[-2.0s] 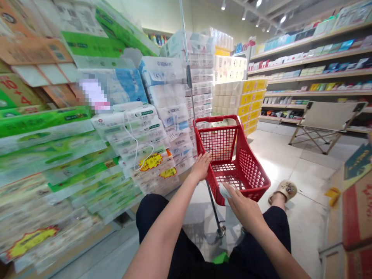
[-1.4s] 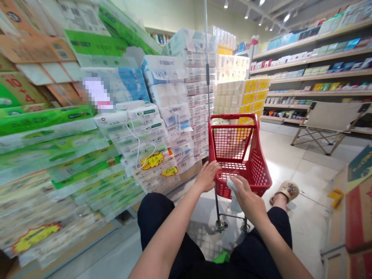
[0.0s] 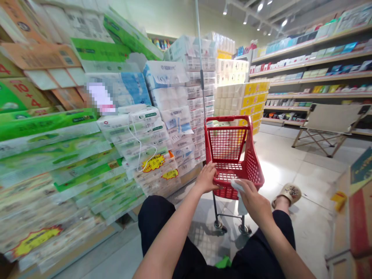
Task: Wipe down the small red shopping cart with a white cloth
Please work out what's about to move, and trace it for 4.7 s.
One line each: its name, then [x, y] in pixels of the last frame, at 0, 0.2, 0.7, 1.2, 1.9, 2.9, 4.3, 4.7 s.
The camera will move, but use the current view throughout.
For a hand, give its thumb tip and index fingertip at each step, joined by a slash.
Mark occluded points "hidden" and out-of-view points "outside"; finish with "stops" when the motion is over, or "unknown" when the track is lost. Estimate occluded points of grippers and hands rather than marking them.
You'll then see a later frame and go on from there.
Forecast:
small red shopping cart: [231, 160] [232, 160] [231, 160] [231, 160] [229, 161] [227, 161] [222, 159] [224, 157]
white cloth: [238, 188] [243, 189] [241, 189] [233, 188] [236, 188] [236, 190] [235, 192] [224, 188]
left hand: [222, 190]/[219, 176] [223, 190]/[219, 175] [221, 189]/[218, 175] [223, 189]/[224, 181] [217, 188]/[218, 183] [214, 188]/[215, 182] [217, 192]/[218, 186] [208, 182]/[210, 179]
right hand: [242, 191]/[236, 181] [245, 189]/[240, 181] [244, 191]/[238, 180] [240, 193]/[232, 180] [245, 193]/[235, 180] [241, 193]/[233, 179] [236, 185]/[228, 178] [226, 182]/[218, 174]

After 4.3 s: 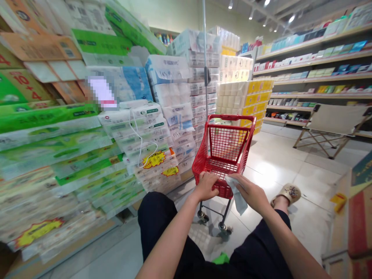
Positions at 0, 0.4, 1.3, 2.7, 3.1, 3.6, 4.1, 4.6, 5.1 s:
small red shopping cart: [223, 157] [225, 155] [228, 149] [227, 149] [228, 149] stops
white cloth: [236, 191] [225, 186] [223, 167] [205, 168] [216, 164] [218, 163] [203, 164] [216, 161] [222, 160]
left hand: [217, 190]/[218, 184] [209, 179]/[211, 176] [216, 174]/[211, 163] [206, 171]/[206, 166] [207, 172]/[207, 168] [202, 171]/[199, 169] [197, 166]/[201, 164] [202, 167]/[203, 164] [204, 166]/[204, 166]
right hand: [237, 184]/[230, 177] [227, 180]/[219, 172] [222, 163]/[216, 157] [210, 169]/[203, 163] [218, 164]/[214, 158] [220, 161]/[215, 155] [210, 167]/[203, 159] [219, 163]/[213, 155] [226, 162]/[219, 153]

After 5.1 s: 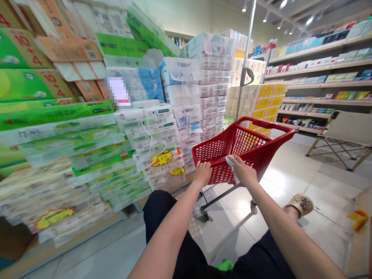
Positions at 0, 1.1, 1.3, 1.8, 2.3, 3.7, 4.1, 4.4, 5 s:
white cloth: [230, 164] [223, 165] [235, 161] [238, 161] [230, 162] [244, 158] [229, 161] [242, 159] [234, 163]
left hand: [212, 169]/[211, 168] [209, 169]/[209, 168] [210, 170]/[209, 168] [207, 169]/[206, 168] [212, 173]/[215, 160] [208, 173]/[208, 163] [213, 175]/[211, 163] [212, 176]/[211, 163] [215, 177]/[214, 163]
right hand: [235, 166]/[228, 157] [230, 168]/[221, 158] [239, 165]/[232, 155] [242, 163]/[234, 154] [237, 166]/[229, 156] [250, 164]/[242, 152] [234, 168]/[226, 157] [246, 164]/[239, 153] [238, 167]/[230, 156]

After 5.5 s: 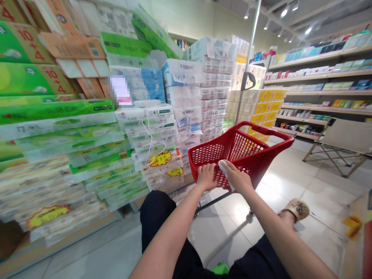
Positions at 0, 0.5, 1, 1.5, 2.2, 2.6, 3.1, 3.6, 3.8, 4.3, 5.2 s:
white cloth: [223, 167] [220, 167] [240, 162] [244, 164] [245, 161] [253, 159] [236, 164] [233, 166] [246, 162] [243, 163] [241, 166]
left hand: [217, 180]/[216, 165] [217, 181]/[216, 165] [217, 180]/[216, 166] [209, 178]/[211, 165] [224, 180]/[226, 163] [225, 180]/[227, 163] [223, 181]/[227, 163] [225, 182]/[227, 163] [226, 181]/[228, 163] [218, 176]/[224, 163] [218, 174]/[214, 172]
right hand: [231, 173]/[223, 161] [227, 175]/[219, 163] [245, 169]/[239, 157] [249, 169]/[242, 157] [249, 169]/[243, 156] [258, 165]/[252, 153] [242, 170]/[235, 159] [240, 172]/[234, 160] [249, 169]/[243, 155] [248, 169]/[241, 156] [246, 172]/[239, 159]

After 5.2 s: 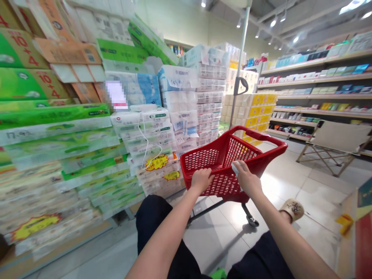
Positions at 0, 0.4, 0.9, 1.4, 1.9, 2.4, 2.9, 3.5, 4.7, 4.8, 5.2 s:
white cloth: [235, 168] [247, 166] [228, 171] [253, 164] [235, 166] [262, 153] [262, 156] [259, 153] [268, 152] [263, 151] [264, 152]
left hand: [214, 176]/[210, 175] [217, 177]/[213, 175] [216, 177]/[212, 174] [214, 175]/[210, 175] [231, 176]/[231, 162] [227, 174]/[228, 161] [223, 172]/[223, 161] [223, 172]/[224, 161] [240, 170]/[241, 156] stops
right hand: [240, 173]/[234, 161] [251, 171]/[244, 160] [235, 179]/[227, 166] [260, 169]/[253, 157] [242, 174]/[233, 162] [266, 166]/[259, 151] [266, 164]/[261, 150] [264, 166]/[257, 150] [272, 166]/[266, 150] [269, 168]/[262, 151] [268, 168]/[265, 151]

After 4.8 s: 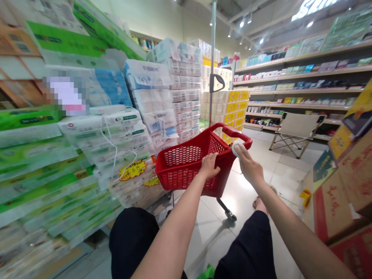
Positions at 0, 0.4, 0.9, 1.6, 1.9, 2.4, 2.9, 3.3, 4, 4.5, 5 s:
white cloth: [237, 146] [238, 147] [238, 146] [233, 158] [237, 156] [234, 158] [231, 162] [231, 158] [234, 152] [240, 151] [246, 152]
right hand: [243, 162]/[236, 147] [243, 162]/[238, 147] [243, 164]/[238, 149] [243, 173]/[236, 158] [243, 171]/[241, 156] [236, 173]/[234, 158] [234, 178]/[232, 162] [235, 172]/[233, 158] [237, 167]/[236, 151] [241, 165]/[242, 150] [246, 163]/[248, 148]

